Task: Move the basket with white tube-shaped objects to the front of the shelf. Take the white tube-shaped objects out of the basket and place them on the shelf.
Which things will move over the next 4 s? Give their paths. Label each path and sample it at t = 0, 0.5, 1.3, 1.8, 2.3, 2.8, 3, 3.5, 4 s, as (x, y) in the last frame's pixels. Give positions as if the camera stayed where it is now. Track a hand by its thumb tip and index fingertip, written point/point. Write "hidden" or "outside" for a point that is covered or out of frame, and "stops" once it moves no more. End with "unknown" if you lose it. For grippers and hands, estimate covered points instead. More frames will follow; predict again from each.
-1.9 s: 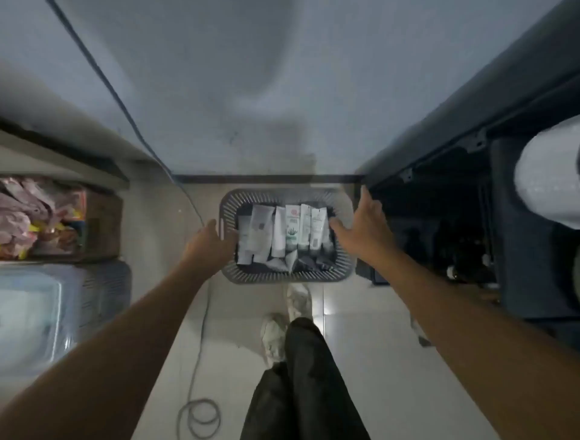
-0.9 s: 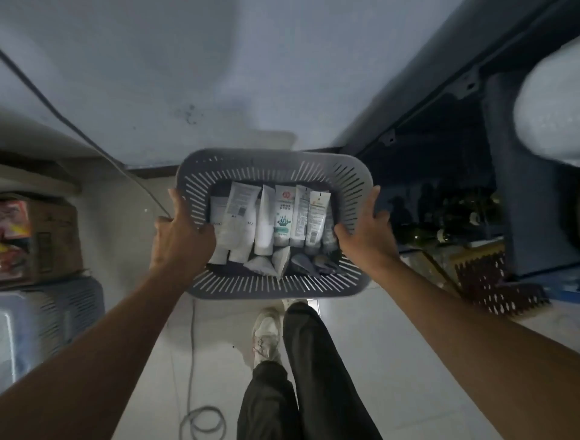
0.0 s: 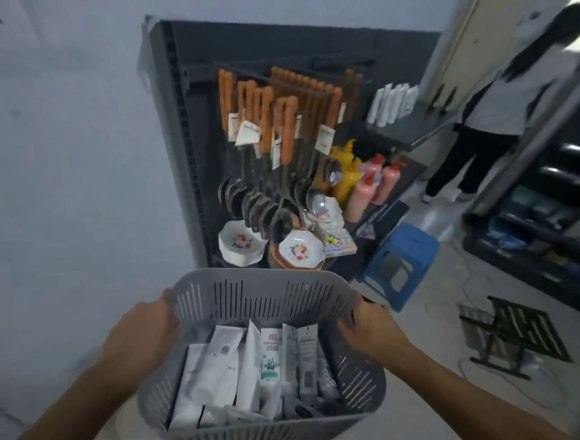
gray slotted plastic basket: (263, 356) (442, 322) (517, 247) (511, 211) (478, 191) (444, 198) (439, 204) (436, 196) (436, 196)
large white Floral tube: (217, 364) (217, 364) (217, 364) (217, 364) (217, 364) (217, 364) (217, 364) (217, 364) (412, 239)
large white Floral tube: (249, 367) (249, 367) (249, 367) (249, 367) (249, 367) (249, 367) (249, 367) (249, 367) (416, 233)
left hand: (169, 313)/(173, 296) (352, 260)/(353, 251) (446, 214)/(441, 209) (454, 198)/(449, 192) (436, 205)/(430, 203) (421, 219)/(413, 220) (418, 225)/(408, 225) (417, 229)/(408, 220) (416, 243)/(394, 231)
right hand: (338, 314)/(348, 295) (518, 308)/(526, 299) (569, 256)/(575, 264) (538, 215)/(542, 217) (484, 185)/(482, 188) (445, 197)/(439, 194) (439, 204)/(432, 196) (426, 218)/(415, 214) (419, 232)/(403, 226)

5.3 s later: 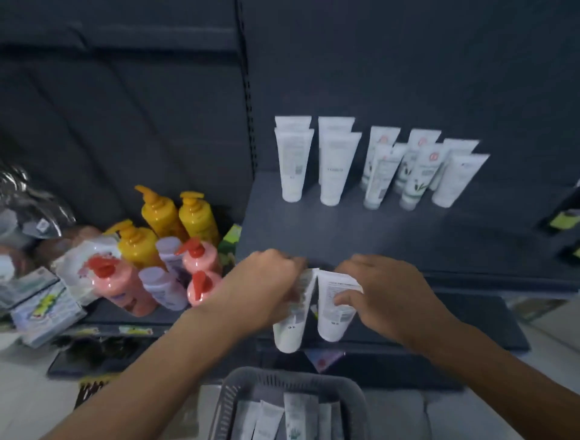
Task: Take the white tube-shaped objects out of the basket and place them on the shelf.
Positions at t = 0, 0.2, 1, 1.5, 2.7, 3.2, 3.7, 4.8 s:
large white Floral tube: (295, 311) (307, 254) (301, 194) (299, 190) hidden hidden hidden (298, 167)
large white Floral tube: (335, 306) (357, 245) (342, 188) (341, 186) hidden hidden hidden (344, 168)
large white Floral tube: (245, 421) (245, 421) (245, 421) (245, 421) (245, 421) (239, 439) (239, 424) (292, 234)
large white Floral tube: (267, 422) (267, 422) (267, 422) (267, 422) (267, 422) (256, 428) (261, 415) (361, 250)
left hand: (281, 289)/(297, 271) (304, 230)/(304, 216) (284, 170)/(298, 162) (302, 175)/(295, 127) (231, 434)/(249, 397) (248, 426)/(251, 393) (244, 392)/(247, 386) (283, 207)/(281, 192)
right hand: (331, 292)/(334, 276) (356, 230)/(362, 220) (341, 175)/(345, 162) (343, 176)/(353, 149) outside/(270, 407) outside/(271, 409) (261, 416)/(266, 397) (354, 239)/(375, 228)

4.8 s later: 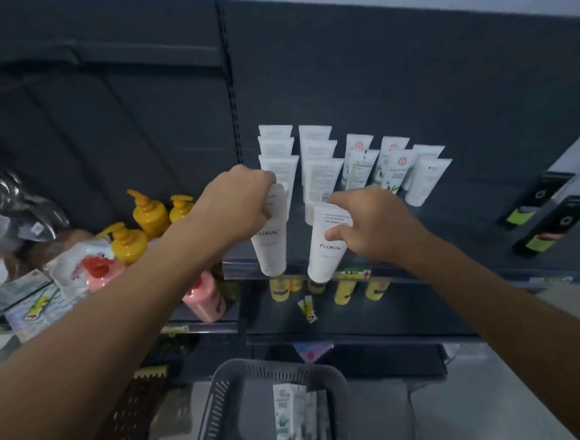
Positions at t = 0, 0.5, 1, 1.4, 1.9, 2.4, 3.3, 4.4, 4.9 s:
large white Floral tube: (270, 231) (281, 213) (280, 212) (274, 205) stops
large white Floral tube: (328, 243) (322, 217) (320, 214) (323, 218) stops
slim white aloe tube: (285, 412) (285, 412) (285, 412) (285, 412) (285, 412) (283, 420) (273, 417) (353, 277) (396, 208)
slim white aloe tube: (300, 414) (300, 414) (300, 414) (300, 414) (300, 414) (294, 413) (288, 420) (395, 271) (429, 208)
left hand: (263, 208)/(262, 194) (269, 196)/(278, 182) (276, 206)/(270, 168) (271, 240)/(263, 228) (272, 397)/(269, 381) (286, 418)/(281, 382) (266, 404)/(264, 391) (348, 256)/(350, 248) (391, 179)/(395, 175)
right hand: (325, 235)/(343, 225) (321, 204)/(325, 194) (316, 204)/(317, 168) (305, 247)/(306, 221) (301, 390)/(299, 372) (299, 422)/(291, 380) (285, 400)/(286, 388) (396, 257)/(397, 252) (432, 193)/(425, 181)

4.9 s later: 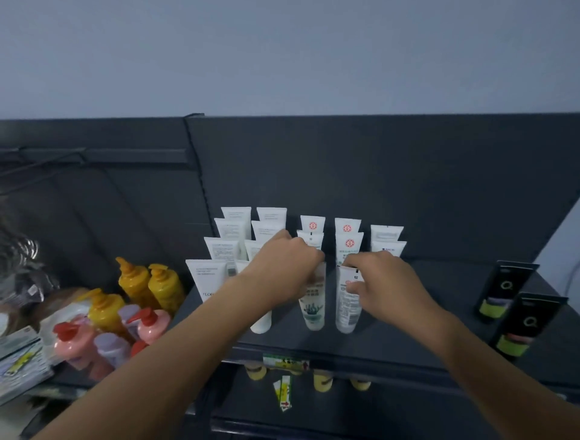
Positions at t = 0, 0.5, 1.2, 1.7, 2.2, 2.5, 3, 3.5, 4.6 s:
slim white aloe tube: (313, 298) (309, 278) (308, 278) (298, 267) stops
slim white aloe tube: (349, 299) (345, 282) (343, 278) (337, 272) stops
slim white aloe tube: outside outside outside outside outside outside outside outside (306, 313)
slim white aloe tube: outside outside outside outside outside outside outside outside (356, 311)
left hand: (306, 267)/(309, 264) (299, 255)/(305, 253) (316, 255)/(312, 235) (250, 365)/(254, 352) outside outside outside outside (297, 287)/(304, 276)
right hand: (350, 283)/(345, 270) (354, 268)/(349, 264) (339, 262)/(341, 237) (285, 367)/(287, 346) outside outside outside outside (351, 305)/(351, 285)

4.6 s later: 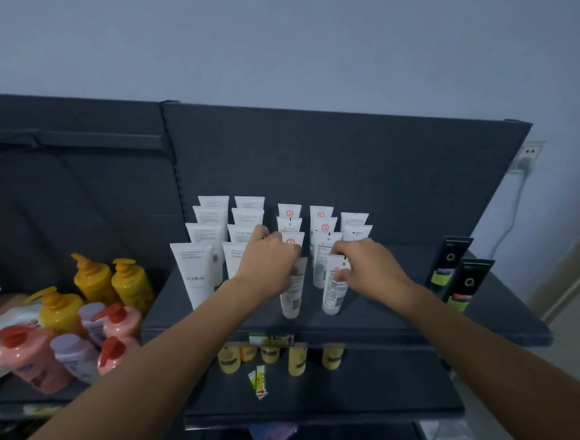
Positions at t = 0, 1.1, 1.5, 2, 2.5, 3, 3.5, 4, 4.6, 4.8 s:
slim white aloe tube: (293, 289) (285, 278) stops
slim white aloe tube: (335, 285) (329, 272) stops
short white tube with blue logo: outside outside outside outside outside outside (233, 367) (354, 313) (374, 285) (371, 284)
short white tube with blue logo: outside outside outside outside outside outside (276, 381) (382, 291) (373, 254) (372, 252)
left hand: (285, 264)/(290, 254) (230, 299)/(234, 288) outside/(178, 429) outside outside outside (226, 343)/(239, 331) (355, 288)/(359, 281) (371, 261)/(374, 263) (370, 258)/(373, 257)
right hand: (335, 275)/(333, 258) (278, 302)/(281, 277) outside/(223, 420) outside outside outside (277, 369)/(293, 362) (379, 282)/(394, 277) (369, 252)/(377, 248) (366, 251)/(374, 248)

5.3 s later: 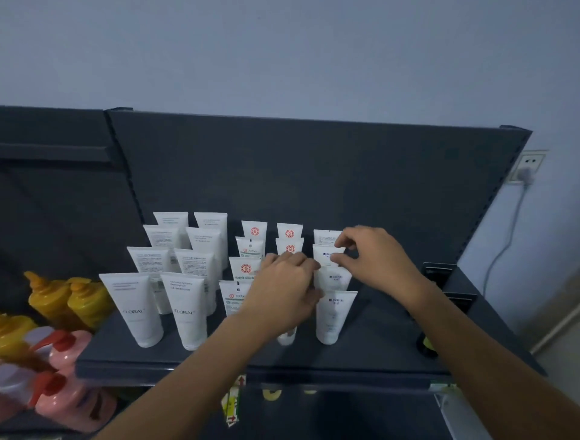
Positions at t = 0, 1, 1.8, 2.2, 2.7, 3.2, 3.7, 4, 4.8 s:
gray and yellow Nivea tube: outside outside outside outside (158, 434) (365, 379) (412, 334) (408, 327) (400, 311)
gray Nivea tube: outside outside outside outside outside (397, 340) (393, 285) (388, 283) (395, 288)
left hand: (324, 286)/(318, 262) outside outside outside (184, 397)/(189, 382) (358, 348)/(360, 336) (389, 312)/(405, 299) (387, 307)/(396, 302) (381, 304)/(383, 282)
right hand: (331, 256)/(336, 249) outside outside outside (236, 406)/(255, 410) (389, 315)/(394, 311) (387, 278)/(387, 275) (385, 279)/(384, 277) (375, 268)/(375, 264)

